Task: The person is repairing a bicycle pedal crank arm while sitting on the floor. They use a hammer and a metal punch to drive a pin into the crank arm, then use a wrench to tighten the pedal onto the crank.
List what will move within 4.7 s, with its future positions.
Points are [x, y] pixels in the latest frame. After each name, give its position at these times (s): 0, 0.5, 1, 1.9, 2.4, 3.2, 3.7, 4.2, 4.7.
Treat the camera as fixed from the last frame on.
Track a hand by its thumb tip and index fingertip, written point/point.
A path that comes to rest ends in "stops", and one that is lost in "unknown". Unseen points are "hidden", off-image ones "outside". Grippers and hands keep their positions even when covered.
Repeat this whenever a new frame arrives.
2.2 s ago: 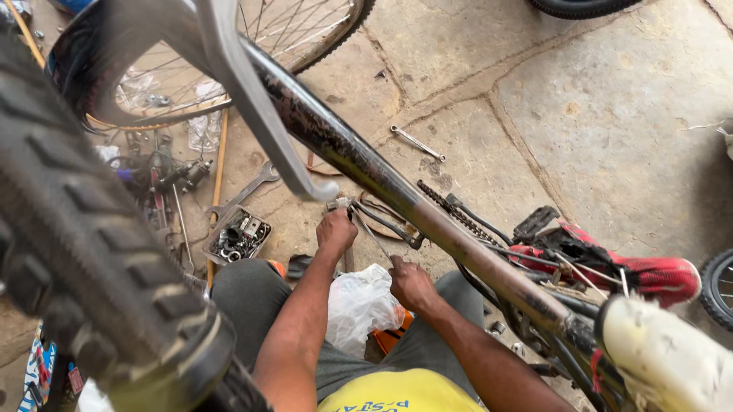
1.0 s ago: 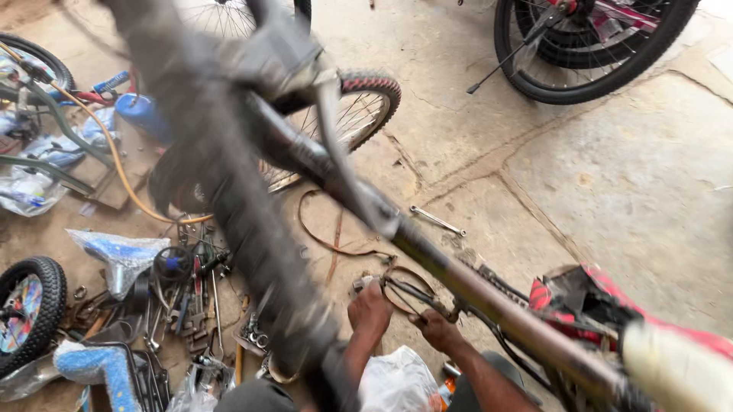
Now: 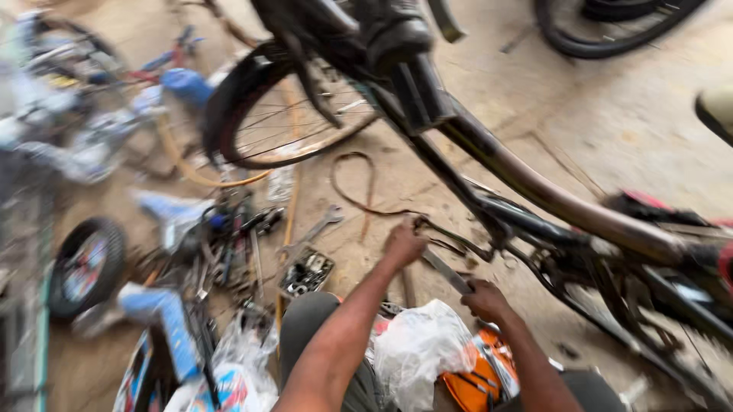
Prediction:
long flat steel wrench: [446, 271] [450, 239] [449, 230] [447, 216] [444, 219] [471, 225] [473, 209] [493, 318] [467, 342]
steel-handled claw hammer: hidden [504, 330] [504, 330] [504, 330] [504, 330] [504, 330] [504, 330] [504, 330] [559, 359]
black crank arm: [456, 237] [457, 236] [458, 235] [459, 234] [458, 237] [461, 220] [459, 212] [473, 230] [486, 241]
yellow pedal spindle: hidden hidden hidden hidden hidden hidden hidden [438, 221] [452, 257]
left hand: [425, 236]/[410, 217] [430, 232]/[427, 230] [435, 226]/[430, 230] [423, 233]/[411, 237] [417, 232]/[412, 235] [437, 220]/[434, 224] [436, 216]/[435, 221] [443, 238]/[449, 238] [431, 217]/[430, 228]
right hand: [454, 297]/[461, 292] [500, 275]/[495, 264] [448, 241]/[456, 244] [444, 251]/[447, 251] [448, 254]/[450, 249] [486, 249]/[485, 239] [484, 256]/[487, 234] [507, 337]/[497, 331] [511, 317]/[509, 331]

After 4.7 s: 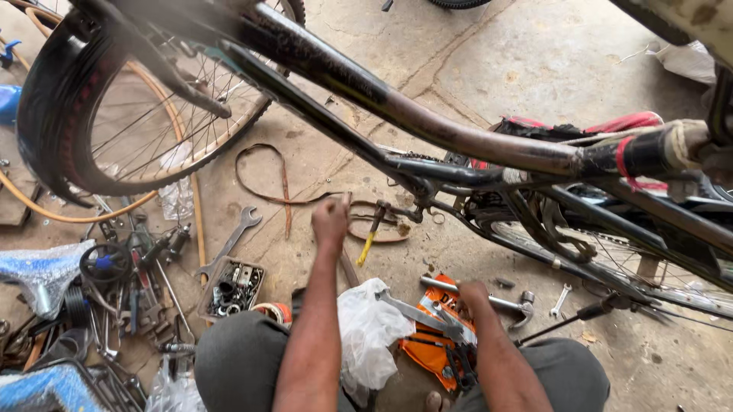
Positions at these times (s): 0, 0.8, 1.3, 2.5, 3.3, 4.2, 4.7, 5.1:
steel-handled claw hammer: [495, 302] [444, 308] [444, 285] [416, 262] [429, 268] [442, 263] [421, 265] [477, 274]
wooden-handled hammer: [348, 267] [328, 230] [337, 215] [354, 214] [325, 211] [334, 213] [355, 215] [371, 233]
left hand: [346, 198]/[349, 210] [345, 245]/[345, 252] [340, 249]/[330, 239] [358, 243]/[345, 227] [337, 238]/[328, 227] [341, 247]/[331, 230] [355, 244]/[349, 230] [381, 257]/[377, 259]
right hand: [448, 274]/[449, 288] [438, 306]/[446, 285] [427, 319]/[447, 281] [410, 282]/[421, 253] [415, 279]/[411, 273] [431, 287]/[435, 262] [420, 274]/[414, 267] [457, 288]/[463, 265]

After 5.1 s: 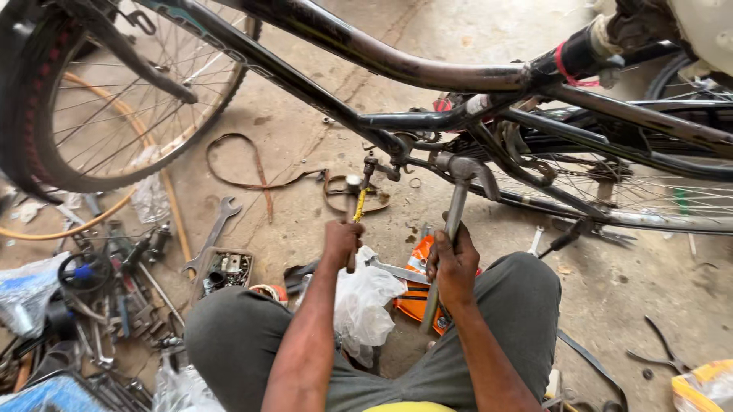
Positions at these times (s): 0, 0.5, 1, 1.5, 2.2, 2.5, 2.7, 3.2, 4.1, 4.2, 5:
long flat steel wrench: [401, 274] [401, 274] [401, 274] [401, 274] [401, 274] [401, 274] [401, 274] [405, 255] [369, 207] [368, 198] [353, 180]
steel-handled claw hammer: [455, 217] [463, 212] [463, 175] [442, 239] [480, 236] [493, 239] [500, 240] stops
wooden-handled hammer: [352, 208] [395, 201] [387, 209] [313, 227] [349, 193] stops
black crank arm: [385, 169] [385, 169] [385, 169] [385, 169] [385, 169] [447, 180] [442, 179] [381, 170] [365, 170] [365, 169] [356, 166]
yellow pedal spindle: [362, 197] [362, 197] [362, 197] [362, 197] [362, 197] [475, 215] [465, 210] [352, 186] [330, 186] [330, 183] [324, 178]
left hand: [364, 225]/[361, 228] [402, 221]/[400, 218] [397, 222]/[388, 212] [324, 195]/[320, 195] [458, 222]/[453, 224] [469, 237]/[459, 231] [457, 234]/[448, 232] [344, 202]/[337, 203] [344, 205]/[331, 207] [342, 203]/[334, 205] [328, 199]/[323, 201]
right hand: [438, 232]/[441, 213] [457, 243]/[468, 205] [454, 194]/[461, 164] [426, 263]/[443, 241] [464, 238]/[470, 236] [480, 246]/[489, 248] [427, 268]/[433, 251] [414, 272]/[412, 268] [384, 234]/[385, 225] [384, 222]/[385, 214] [356, 208]/[359, 205]

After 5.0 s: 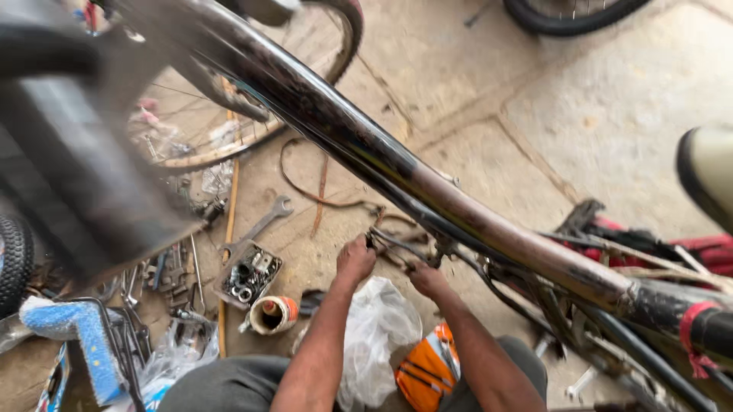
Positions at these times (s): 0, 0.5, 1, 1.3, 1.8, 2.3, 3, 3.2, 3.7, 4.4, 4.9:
long flat steel wrench: [395, 256] [394, 250] [392, 229] [404, 238] [426, 252] [423, 295] [307, 369] [290, 354] [338, 316] [380, 250] [423, 255]
black crank arm: [403, 246] [404, 243] [408, 241] [416, 233] [419, 233] [406, 252] [396, 261] [389, 259] [393, 248] [410, 249] [420, 243]
yellow pedal spindle: [369, 241] [370, 240] [374, 238] [371, 236] [365, 234] [359, 231] [370, 233] [375, 235] hidden hidden hidden
left hand: [372, 245]/[367, 242] [375, 252]/[366, 243] [370, 249]/[367, 237] [384, 247]/[373, 215] [397, 240]/[375, 222] [368, 244]/[360, 243] [380, 249]/[372, 235] [379, 250]/[375, 240] [375, 246]/[367, 242] [366, 250]/[364, 252] [377, 234]/[375, 237]
right hand: [395, 264]/[400, 260] [391, 263]/[404, 263] [386, 252]/[395, 244] [391, 241]/[396, 234] [415, 272]/[413, 265] [446, 328]/[454, 307] [450, 297]/[452, 290] [437, 291]/[443, 281] [433, 286]/[436, 281] [433, 309]/[429, 293] [451, 306]/[433, 270]

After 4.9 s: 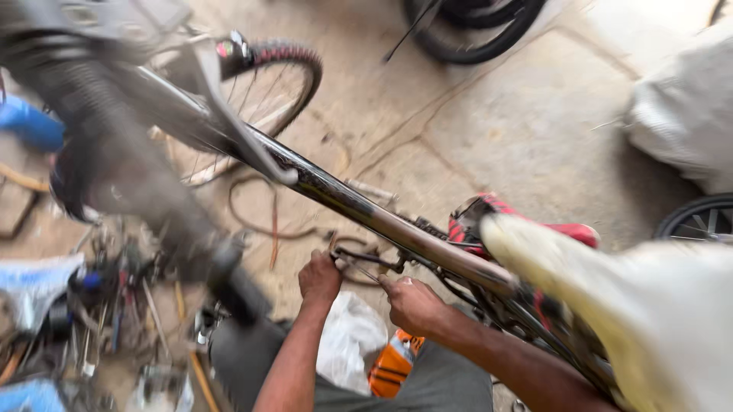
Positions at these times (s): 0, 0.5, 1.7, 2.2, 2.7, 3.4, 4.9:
long flat steel wrench: [364, 272] [380, 266] hidden [378, 277] [368, 272] [385, 270] [359, 280]
left hand: [332, 255]/[330, 258] [340, 255]/[340, 251] [349, 256]/[340, 248] [343, 269]/[342, 267] [353, 255]/[346, 249] [342, 257]/[342, 254] [337, 265]/[336, 261]
right hand: [402, 306]/[383, 278] [416, 301]/[421, 299] [415, 297]/[413, 294] [406, 301]/[407, 299] [361, 295]/[372, 294] [423, 295]/[417, 285] [369, 294]/[369, 293]

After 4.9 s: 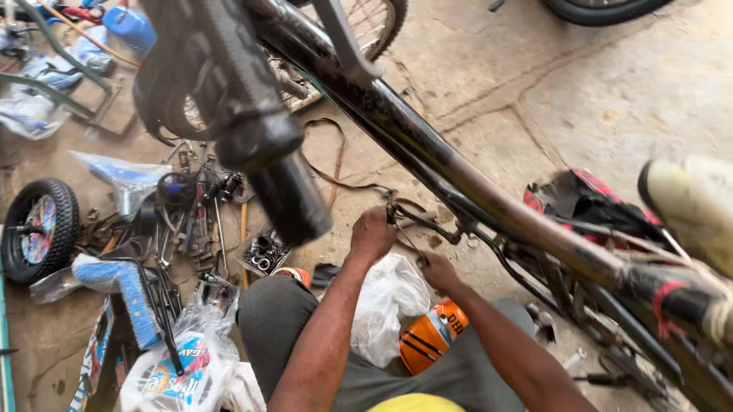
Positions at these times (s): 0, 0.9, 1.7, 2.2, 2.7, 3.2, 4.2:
long flat steel wrench: [407, 240] [425, 224] [414, 226] [412, 229] [413, 249] [420, 229] hidden
black crank arm: [425, 223] [433, 210] [429, 219] stops
left hand: [388, 220]/[388, 216] [400, 205]/[402, 205] [404, 209]/[392, 211] [398, 217]/[391, 220] [393, 217]/[394, 214] [391, 216]/[389, 218] [394, 219]/[389, 218]
right hand: [414, 257]/[414, 256] [475, 257]/[471, 245] [441, 259]/[445, 258] [405, 225]/[405, 219] [415, 263]/[420, 258] [445, 255]/[443, 247] [366, 223]/[370, 222]

